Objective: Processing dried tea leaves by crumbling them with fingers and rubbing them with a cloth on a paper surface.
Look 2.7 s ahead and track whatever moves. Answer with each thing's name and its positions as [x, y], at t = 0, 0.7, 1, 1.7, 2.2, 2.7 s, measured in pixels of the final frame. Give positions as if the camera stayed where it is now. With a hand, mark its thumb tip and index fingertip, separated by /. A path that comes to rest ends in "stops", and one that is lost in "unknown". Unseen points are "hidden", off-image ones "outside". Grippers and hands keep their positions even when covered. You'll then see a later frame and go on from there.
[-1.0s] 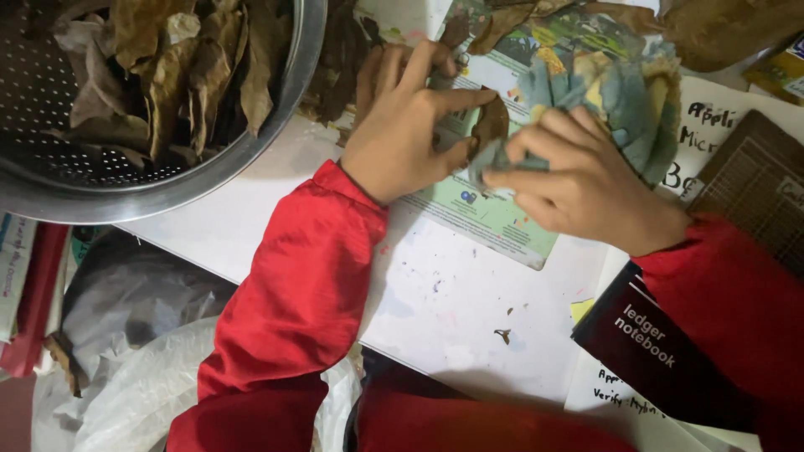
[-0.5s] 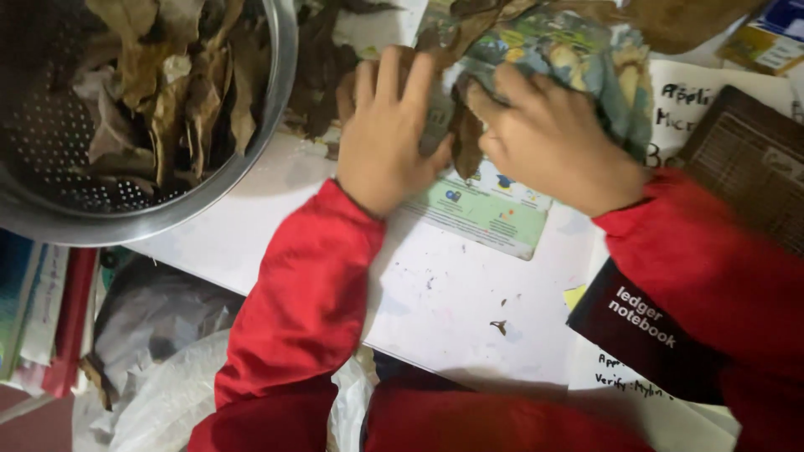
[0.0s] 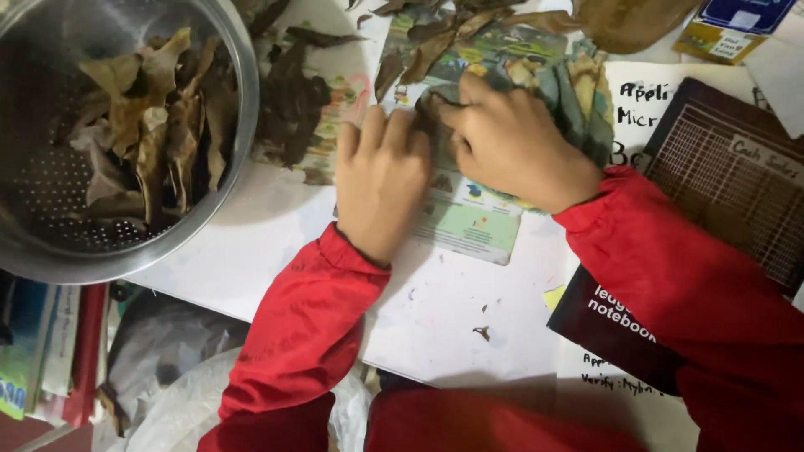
dried brown tea leaf: [428, 119] [422, 101] [437, 113] [402, 128] [426, 118] [425, 114]
blue-green and yellow cloth: [559, 107] [523, 142] stops
left hand: [424, 148]/[411, 153] [393, 104]/[396, 108] [419, 131]/[412, 134] [388, 142]/[397, 109] [420, 149]/[432, 139] [407, 148]/[423, 131]
right hand: [462, 133]/[435, 105] [442, 128]/[432, 86] [434, 112]/[446, 122] [469, 116]/[460, 98] stops

